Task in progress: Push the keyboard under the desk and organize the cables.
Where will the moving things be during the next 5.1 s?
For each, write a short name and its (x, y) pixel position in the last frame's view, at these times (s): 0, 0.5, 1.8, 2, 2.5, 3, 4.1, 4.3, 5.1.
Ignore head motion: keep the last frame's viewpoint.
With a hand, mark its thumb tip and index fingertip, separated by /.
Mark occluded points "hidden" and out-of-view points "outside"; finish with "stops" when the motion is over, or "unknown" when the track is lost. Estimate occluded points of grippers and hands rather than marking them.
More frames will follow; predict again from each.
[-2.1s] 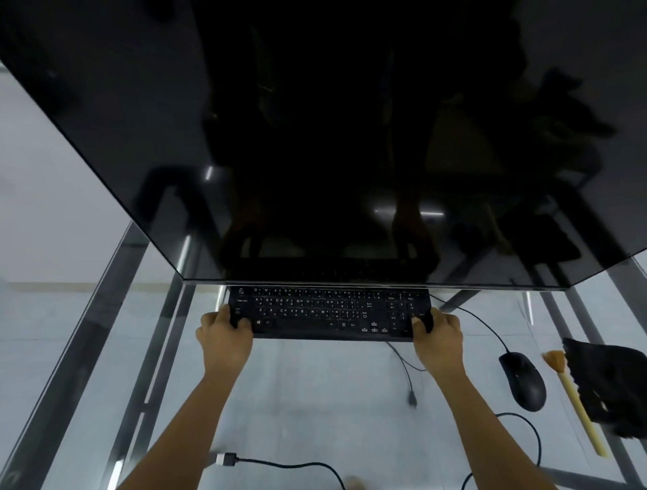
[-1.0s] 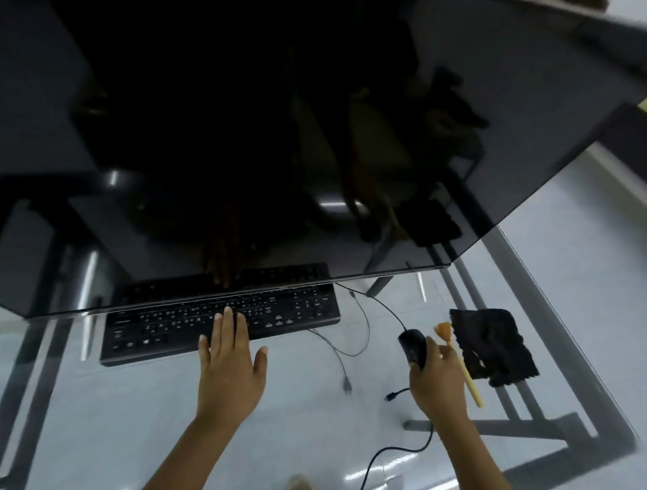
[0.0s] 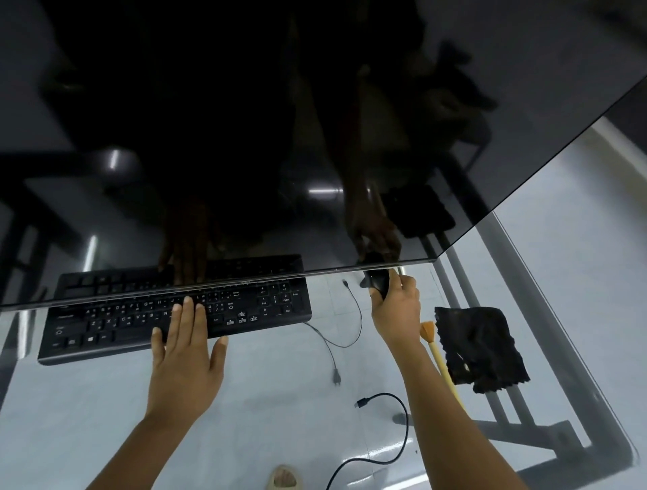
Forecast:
black cable: (369, 461) (369, 461) (169, 274) (168, 318) (75, 241) outside (20, 244) (15, 262) (45, 286)
left hand: (223, 338)/(198, 310) (128, 393)/(126, 352) unknown
right hand: (374, 288)/(391, 270) (272, 344)/(276, 318) (84, 397)/(34, 445) (123, 400)/(99, 431) outside outside outside unknown

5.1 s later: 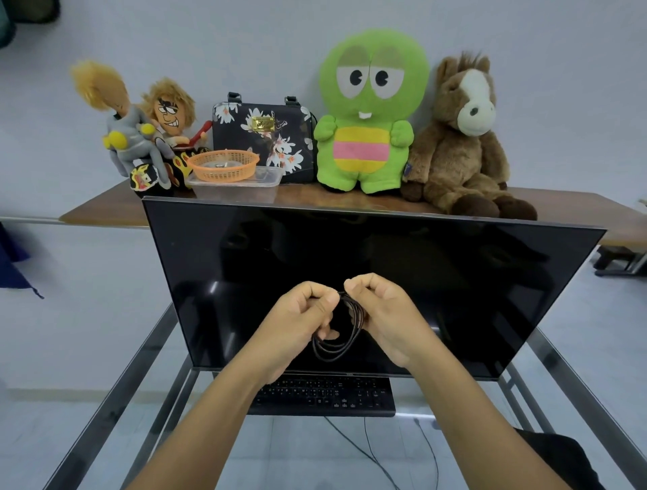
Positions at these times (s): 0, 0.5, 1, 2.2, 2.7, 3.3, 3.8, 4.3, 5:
black cable: (338, 327) (335, 318) (341, 340) (418, 409) (406, 393) (404, 386) (404, 385) (404, 385) hidden
wooden-handled brush: (517, 478) (517, 478) (517, 478) (517, 478) (517, 478) (517, 478) (524, 482) outside outside
black cloth: (561, 460) (561, 460) (561, 460) (561, 460) (561, 460) (561, 460) (548, 461) (550, 471) outside
left hand: (337, 293)/(342, 298) (327, 287)/(330, 297) (335, 314)/(347, 311) (413, 432)/(404, 412) (419, 416)/(409, 383) (425, 427)/(416, 393) (507, 443)/(489, 441) (515, 460)/(507, 467) outside
right hand: (344, 281)/(342, 291) (359, 292)/(332, 307) (347, 327)/(335, 322) (433, 413)/(429, 415) (423, 400)/(418, 404) (440, 396)/(440, 390) (560, 451)/(564, 443) (581, 478)/(585, 482) outside

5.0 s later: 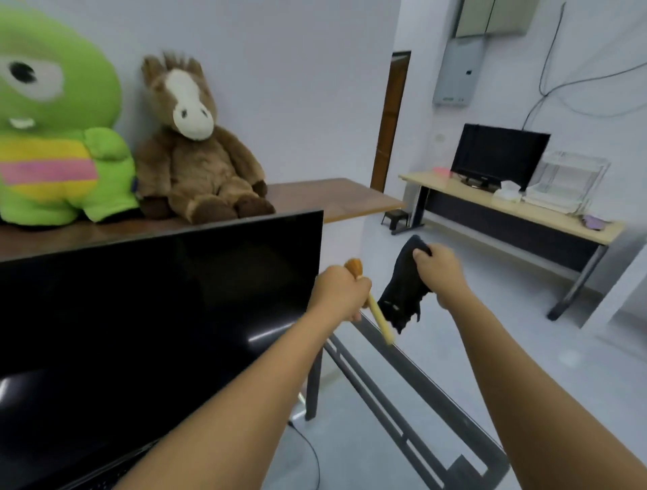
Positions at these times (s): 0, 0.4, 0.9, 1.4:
wooden-handled brush: (371, 302) (321, 171) (300, 200) (305, 204)
black cloth: (405, 285) (353, 168) (325, 204) (324, 204)
left hand: (362, 280)/(362, 296) (309, 156)/(310, 172) (292, 191)/(291, 205) (298, 195)/(295, 204)
right hand: (419, 250)/(416, 260) (361, 133)/(356, 142) (344, 188)/(348, 188) (336, 191)/(339, 200)

